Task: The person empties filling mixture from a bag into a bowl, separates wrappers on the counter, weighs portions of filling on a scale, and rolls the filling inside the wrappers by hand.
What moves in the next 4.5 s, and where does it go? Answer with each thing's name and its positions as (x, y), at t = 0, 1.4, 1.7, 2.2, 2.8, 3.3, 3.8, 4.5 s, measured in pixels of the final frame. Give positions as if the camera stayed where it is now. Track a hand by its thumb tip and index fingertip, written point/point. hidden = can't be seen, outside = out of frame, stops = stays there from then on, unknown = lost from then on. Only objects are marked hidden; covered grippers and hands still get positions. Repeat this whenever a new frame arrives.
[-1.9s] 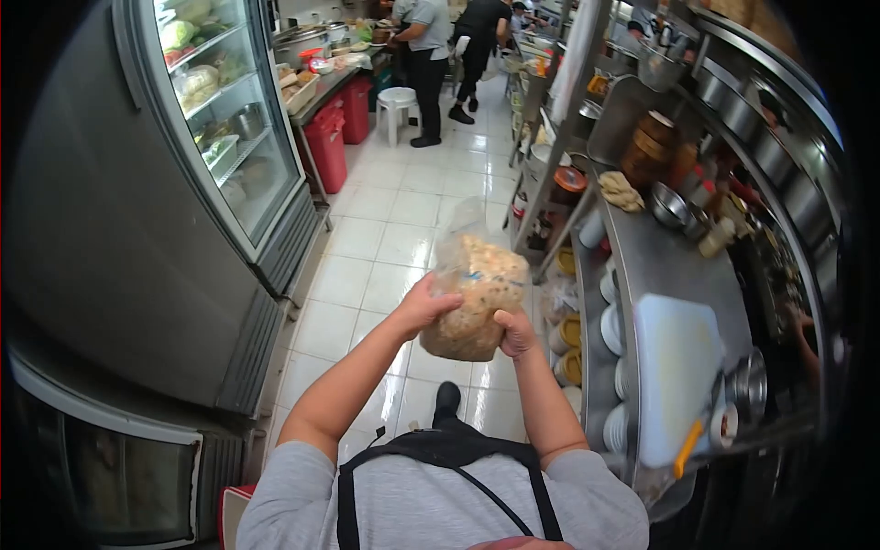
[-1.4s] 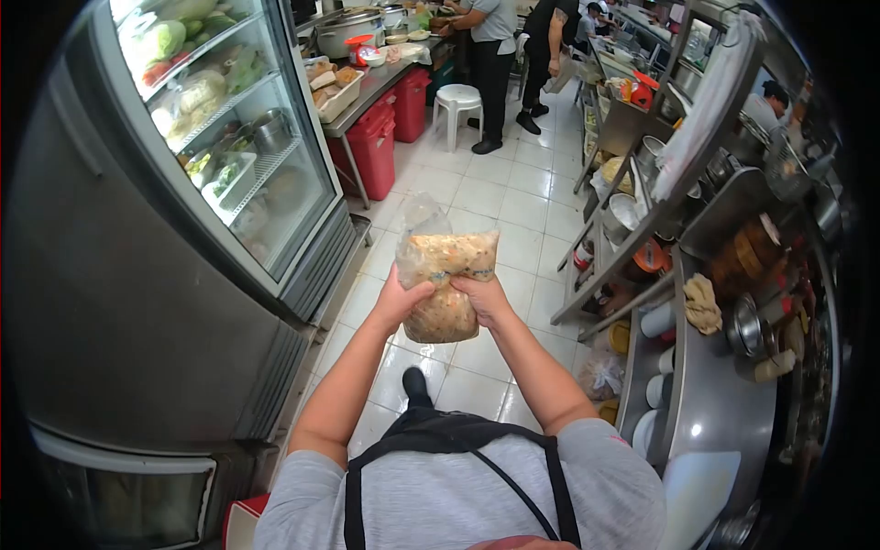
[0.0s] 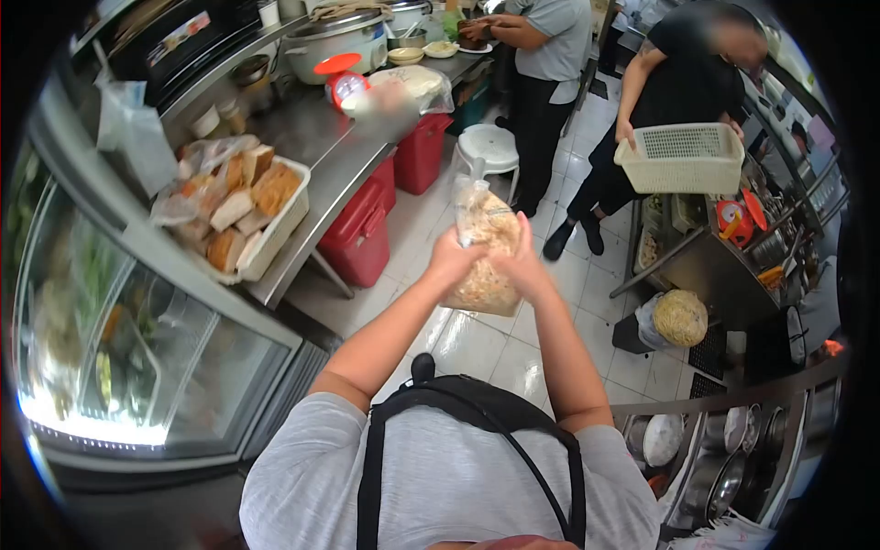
clear plastic filling bag: (485, 250) (430, 146) (429, 132) (459, 132) (536, 126) (560, 111) (586, 112) (604, 137)
stainless steel bowl: hidden hidden hidden hidden hidden hidden (744, 145) (771, 199)
left hand: (490, 246)/(482, 233) (436, 137)/(434, 131) (436, 125)/(440, 123) (454, 113)/(462, 115) (531, 99)/(541, 104) (557, 90)/(565, 99) (589, 104)/(594, 110) (610, 133)/(611, 138)
right hand: (491, 258)/(513, 221) (436, 129)/(437, 119) (433, 114)/(436, 106) (485, 143)/(470, 140) (565, 136)/(543, 135) (577, 113)/(569, 120) (673, 125)/(668, 127) (766, 213)/(767, 218)

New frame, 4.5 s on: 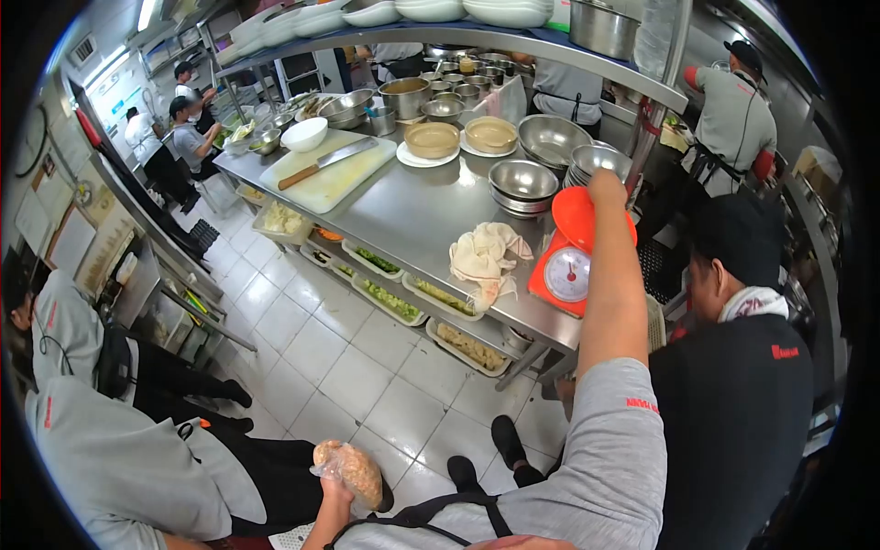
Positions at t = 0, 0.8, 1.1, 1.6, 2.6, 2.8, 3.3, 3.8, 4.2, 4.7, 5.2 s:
clear plastic filling bag: (349, 472) (359, 477) (352, 495) outside hidden hidden hidden hidden hidden hidden hidden
stainless steel bowl: (601, 162) (582, 95) (491, 136) (400, 428) hidden hidden hidden hidden hidden hidden hidden
left hand: (336, 452)/(343, 448) (343, 460)/(353, 457) (334, 484)/(340, 476) outside/(349, 548) unknown
right hand: (597, 180)/(598, 179) (581, 112)/(584, 121) (503, 184)/(509, 179) (444, 382)/(435, 390) unknown

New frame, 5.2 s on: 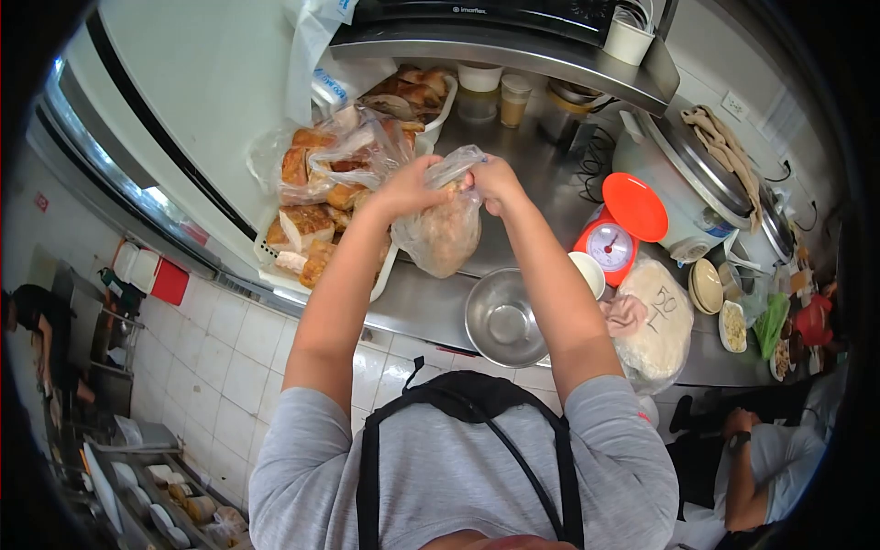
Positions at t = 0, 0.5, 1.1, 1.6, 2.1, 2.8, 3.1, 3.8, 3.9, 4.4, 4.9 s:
clear plastic filling bag: (441, 217) (457, 221) (458, 205) (463, 220) (504, 239) (536, 261) (526, 268) (525, 281) (524, 282) (466, 279) (471, 260)
stainless steel bowl: (512, 316) (512, 316) (512, 316) (512, 316) (512, 316) (512, 316) (512, 316) (526, 315) (523, 315) (479, 287) (465, 297)
left hand: (449, 185)/(447, 169) (453, 182)/(457, 179) (474, 165)/(480, 163) (479, 160)/(489, 156) (500, 193)/(504, 180) (529, 249)/(532, 192) (509, 226)/(518, 219) (485, 308)/(474, 289) (490, 314)/(481, 301) (451, 285)/(443, 278) (429, 294)/(426, 285)
right hand: (462, 173)/(456, 168) (461, 193)/(459, 186) (479, 172)/(478, 175) (467, 197)/(471, 169) (528, 199)/(516, 185) (539, 192)/(531, 189) (530, 209)/(530, 207) (538, 254)/(533, 259) (541, 252)/(535, 252) (460, 311)/(459, 297) (494, 234)/(478, 242)

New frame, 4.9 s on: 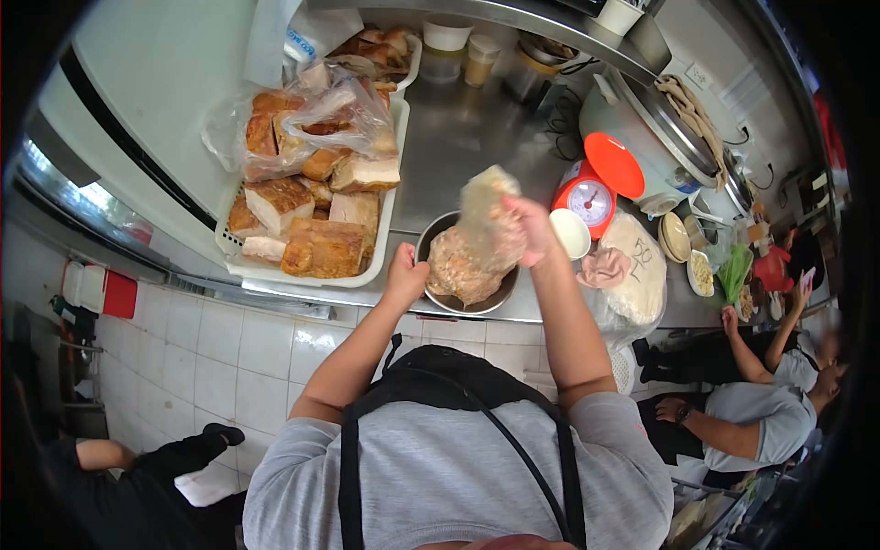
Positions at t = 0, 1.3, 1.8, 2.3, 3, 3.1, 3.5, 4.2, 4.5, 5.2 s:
clear plastic filling bag: (487, 224) (549, 176) (462, 213) (576, 379) outside outside (475, 490) (569, 350) (536, 360) (542, 427)
stainless steel bowl: (466, 263) (462, 251) (461, 251) (457, 244) (445, 214) (448, 218) (443, 195) stops
left hand: (423, 264)/(420, 254) (417, 259)/(412, 253) (420, 254)/(415, 248) (420, 250)/(419, 240) (416, 222)/(414, 225) (413, 226)/(416, 227) (419, 216)/(416, 214) (542, 360)/(562, 314) (547, 367)/(557, 352) (541, 431)/(571, 416)
right hand: (509, 196)/(493, 205) (577, 151)/(555, 143) (464, 227)/(468, 223) (608, 387)/(592, 371) outside outside (462, 488)/(466, 493) (562, 354)/(565, 346) (517, 382)/(522, 373) (528, 433)/(573, 435)

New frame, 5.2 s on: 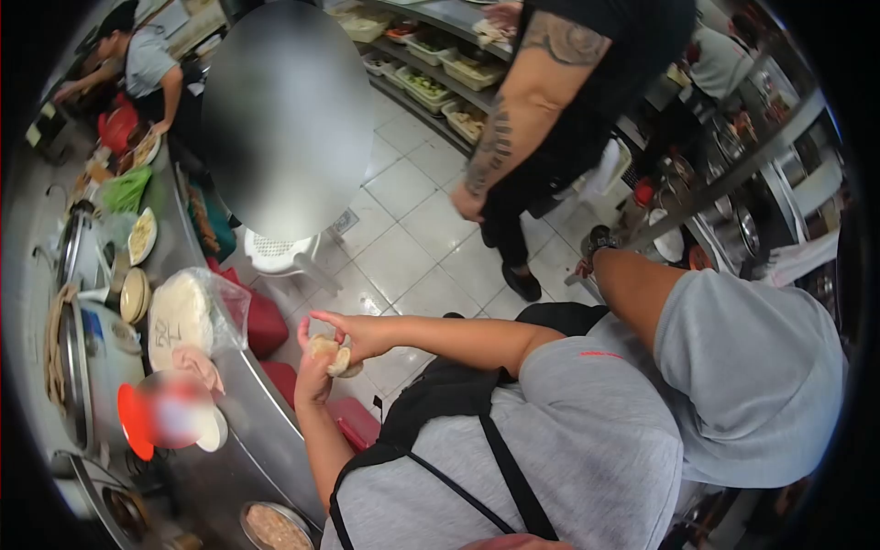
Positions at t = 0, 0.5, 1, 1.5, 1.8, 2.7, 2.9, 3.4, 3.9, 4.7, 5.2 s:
clear plastic filling bag: (331, 352) (419, 275) (594, 241) (648, 335) (659, 416) outside outside (711, 545) hidden hidden hidden
left hand: (335, 352)/(305, 319) (383, 263)/(366, 253) (404, 269)/(392, 274) (499, 221)/(492, 217) (564, 261)/(560, 256) (662, 411)/(662, 402) (692, 472)/(692, 466) (686, 446)/(683, 441) (700, 448)/(695, 445) outside (617, 541)/(600, 546)
right hand: (344, 371)/(314, 314) (427, 282)/(424, 268) (596, 242)/(596, 240) (653, 335)/(654, 341) (665, 419)/(663, 425) outside outside (712, 548)/(711, 547) unknown

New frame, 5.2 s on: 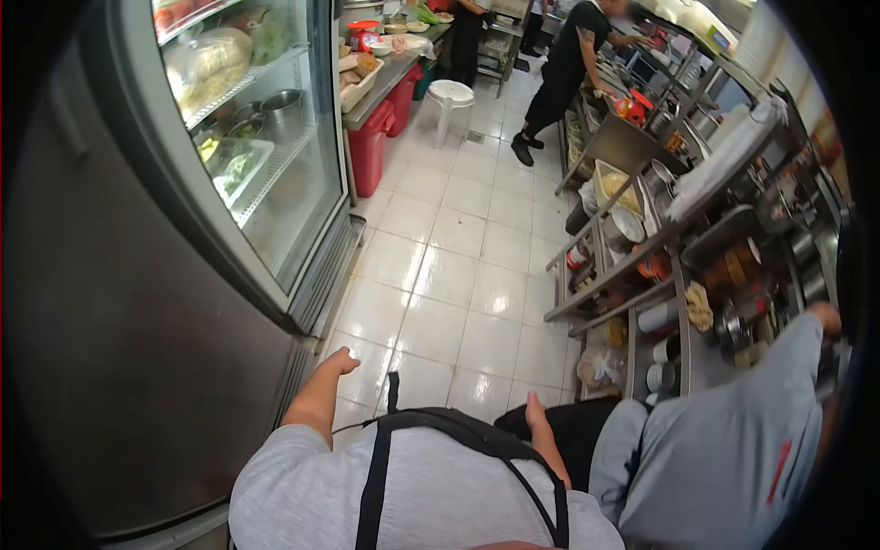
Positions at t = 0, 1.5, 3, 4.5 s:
pink cloth: hidden (408, 30) (378, 59) (376, 72)
left hand: (358, 364)/(344, 350) (414, 65)/(412, 70) (366, 66)/(357, 75) (399, 48)/(392, 51)
right hand: (527, 393)/(530, 392) (506, 111)/(505, 116) (377, 69)/(366, 65) (416, 38)/(411, 40)

